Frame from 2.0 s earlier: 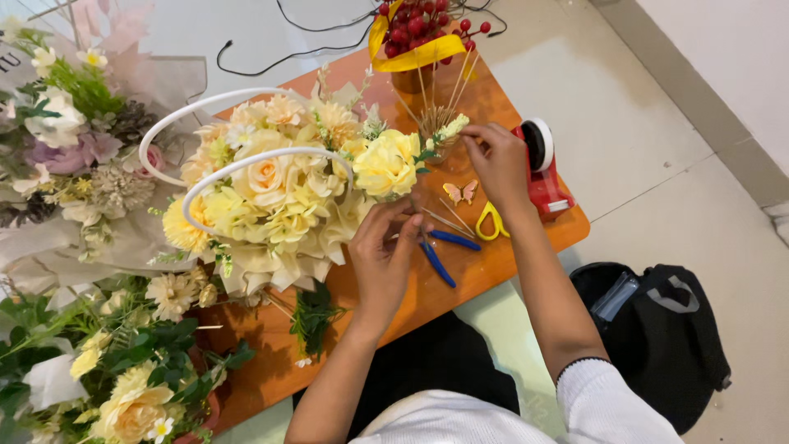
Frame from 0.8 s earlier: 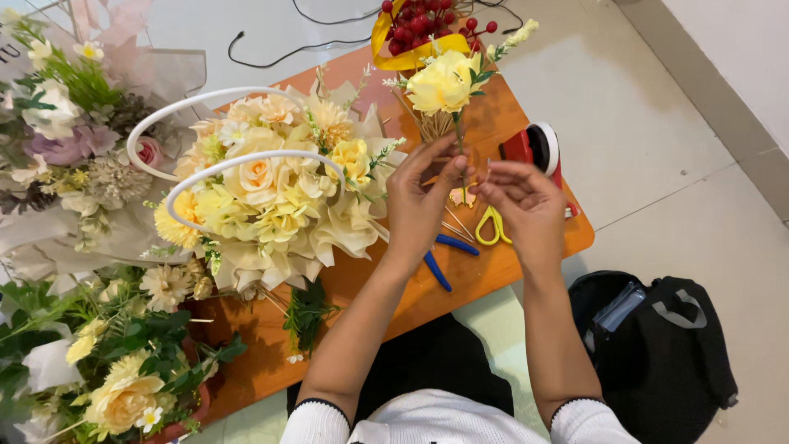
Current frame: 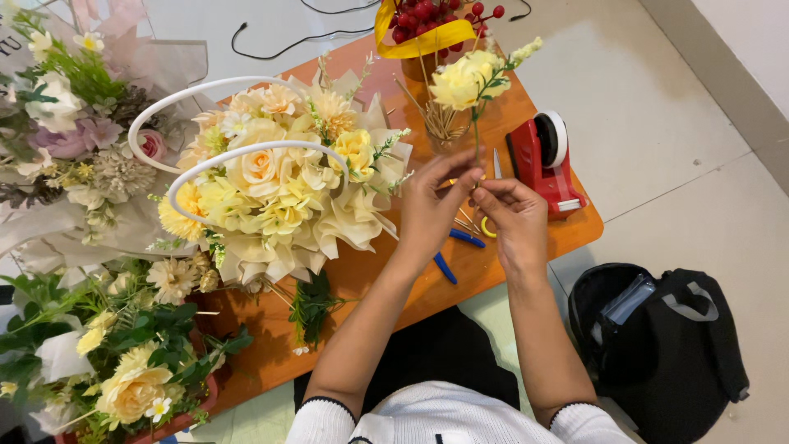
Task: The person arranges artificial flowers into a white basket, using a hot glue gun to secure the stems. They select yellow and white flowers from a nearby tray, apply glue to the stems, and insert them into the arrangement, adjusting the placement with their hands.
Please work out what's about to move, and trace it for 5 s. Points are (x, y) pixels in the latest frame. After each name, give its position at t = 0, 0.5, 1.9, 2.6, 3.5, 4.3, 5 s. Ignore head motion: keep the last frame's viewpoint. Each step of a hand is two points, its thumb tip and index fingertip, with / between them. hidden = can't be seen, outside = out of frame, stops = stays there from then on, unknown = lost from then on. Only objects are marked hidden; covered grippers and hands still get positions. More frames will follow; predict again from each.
yellow artificial rose sprig: (471, 89) (472, 109) (533, 139) (539, 139) (524, 100) (533, 100) (531, 94)
left hand: (481, 169)/(479, 150) (485, 193)/(487, 187) (543, 208)/(548, 209) (543, 210)/(547, 214) (502, 193)/(501, 175) (493, 194)/(483, 176) (494, 200)/(480, 175)
right hand: (475, 192)/(482, 185) (483, 201)/(496, 193) (585, 213)/(587, 224) (568, 214)/(573, 213) (510, 198)/(513, 193) (505, 190)/(509, 192) (499, 194)/(504, 189)

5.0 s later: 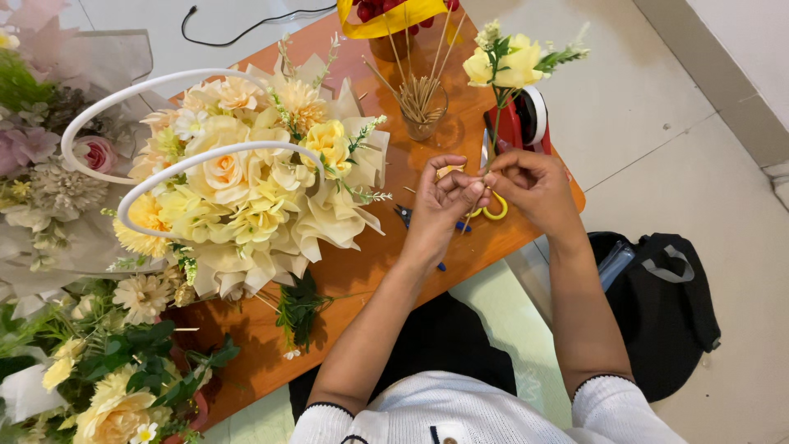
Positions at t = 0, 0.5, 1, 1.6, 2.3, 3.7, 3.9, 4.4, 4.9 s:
yellow artificial rose sprig: (509, 72) (536, 77) (537, 77) (539, 74) (519, 71) (521, 71) (540, 78) (532, 85) (505, 72)
left hand: (478, 187)/(462, 162) (481, 199)/(468, 176) (481, 205)/(471, 185) (473, 188)/(442, 179) (472, 194)/(449, 190) (467, 184)/(468, 180) (468, 184)/(470, 179) (476, 198)/(484, 196) (482, 196)/(486, 192)
right hand: (482, 180)/(487, 175) (484, 190)/(472, 167) (484, 202)/(479, 192) (481, 188)/(489, 165) (476, 197)/(467, 176) (463, 178)/(473, 174) (473, 177)/(472, 172) (479, 188)/(476, 180) (476, 187)/(483, 181)

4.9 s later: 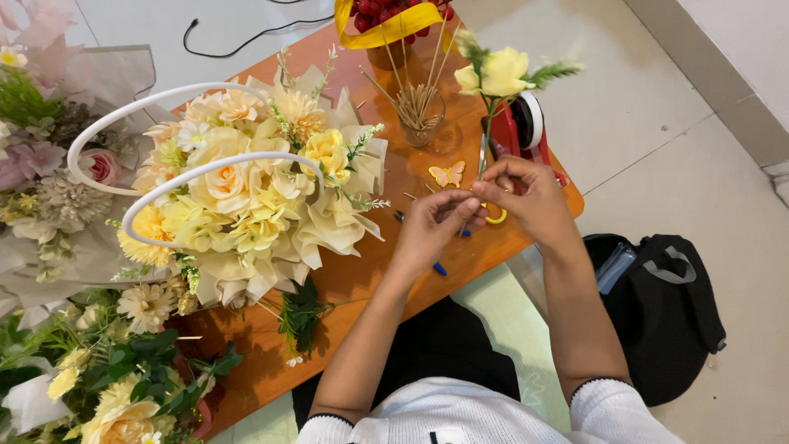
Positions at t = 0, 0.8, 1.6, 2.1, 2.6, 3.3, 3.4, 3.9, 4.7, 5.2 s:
yellow artificial rose sprig: (499, 80) (520, 87) (481, 89) (534, 79) (537, 95) (512, 74) (547, 83) (568, 84) (550, 82) (543, 84)
left hand: (479, 202)/(483, 197) (473, 213)/(479, 224) (472, 217)/(478, 221) (466, 202)/(468, 208) (464, 203)/(470, 197) (465, 203)/(470, 208) (460, 195)/(464, 195) (468, 195)/(473, 203) (468, 184)/(469, 177) (466, 195)/(473, 197)
right hand: (474, 193)/(480, 187) (476, 204)/(478, 207) (472, 207)/(470, 211) (474, 194)/(472, 190) (473, 198)/(479, 189) (471, 196)/(477, 190) (472, 189)/(478, 181) (475, 190)/(475, 181) (469, 176)/(472, 171) (467, 187)/(470, 181)

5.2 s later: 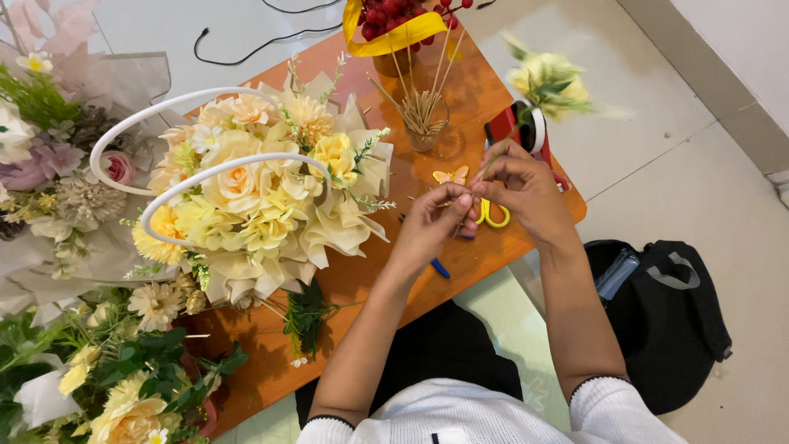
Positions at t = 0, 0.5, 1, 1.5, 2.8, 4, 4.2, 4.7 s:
yellow artificial rose sprig: (545, 89) (482, 79) (503, 79) (505, 84) (502, 80) (490, 134) (500, 152) (512, 267)
left hand: (470, 197)/(477, 198) (462, 194)/(468, 197) (467, 197)/(474, 203) (461, 197)/(469, 205) (466, 199)/(474, 203) (421, 224)/(432, 205) (400, 279)/(405, 249) (317, 280)/(297, 250)
right hand: (471, 188)/(474, 183) (487, 155)/(471, 165) (465, 185)/(476, 187) (470, 185)/(459, 184) (463, 190)/(476, 190) (446, 202)/(449, 194) (436, 213)/(442, 203) (381, 250)/(394, 243)

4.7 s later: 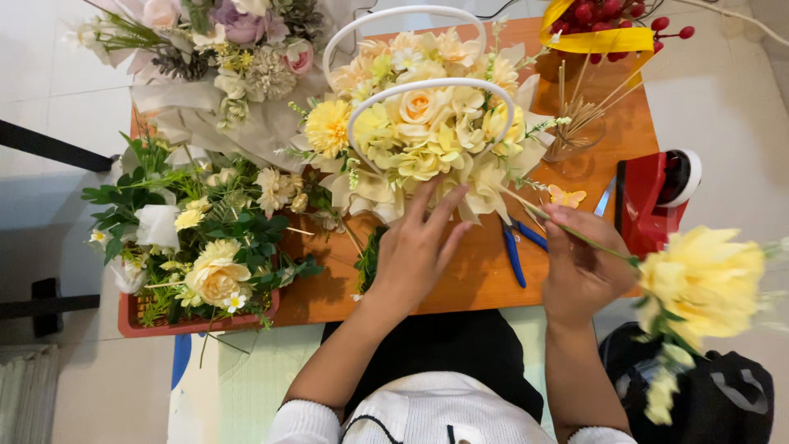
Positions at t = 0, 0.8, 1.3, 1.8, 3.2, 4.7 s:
yellow artificial rose sprig: (693, 284) (494, 186) (472, 190) (477, 170) (474, 172) (459, 163)
white-handled basket of yellow flowers: (425, 126) (425, 126) (425, 126) (425, 126) (425, 125) (423, 105)
left hand: (467, 222)/(465, 187) (451, 238)/(448, 225) (447, 236)/(438, 236) (446, 229)/(450, 220) (448, 222)/(449, 216) (361, 135)/(359, 150)
right hand: (544, 219)/(558, 218) (466, 201)/(471, 197) (444, 203)/(465, 202) (460, 185)/(478, 192) (457, 187)/(480, 177) (454, 177)/(466, 187)

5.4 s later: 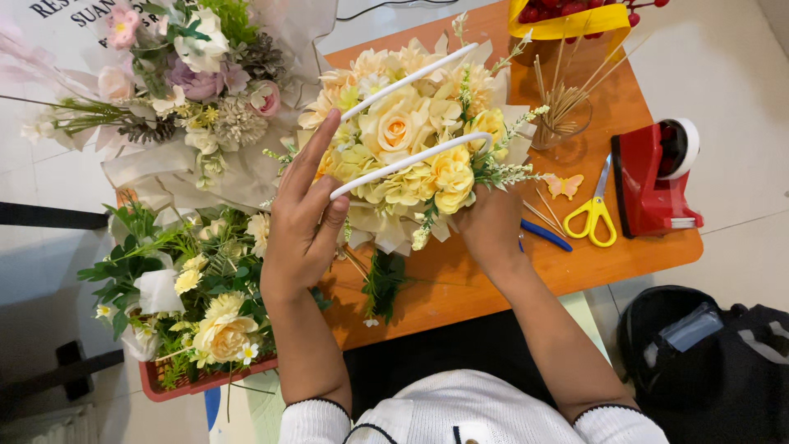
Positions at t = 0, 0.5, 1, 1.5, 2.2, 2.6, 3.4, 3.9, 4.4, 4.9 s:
left hand: (347, 196)/(348, 204) (345, 190)/(350, 196) (346, 176)/(355, 168) (440, 225)/(451, 219) (427, 226)/(430, 213) (454, 215)/(459, 190) (291, 240)/(306, 228) (295, 233)/(311, 214) (261, 212)/(260, 159) (245, 176)/(273, 115)
right hand: (459, 201)/(470, 204) (457, 203)/(467, 208) (493, 204)/(503, 198) (487, 211)/(495, 206) (511, 204)/(506, 195) (475, 206)/(474, 189) (575, 190)/(574, 186) (557, 193)/(551, 189) (614, 134)/(602, 106) (527, 32)/(463, 11)

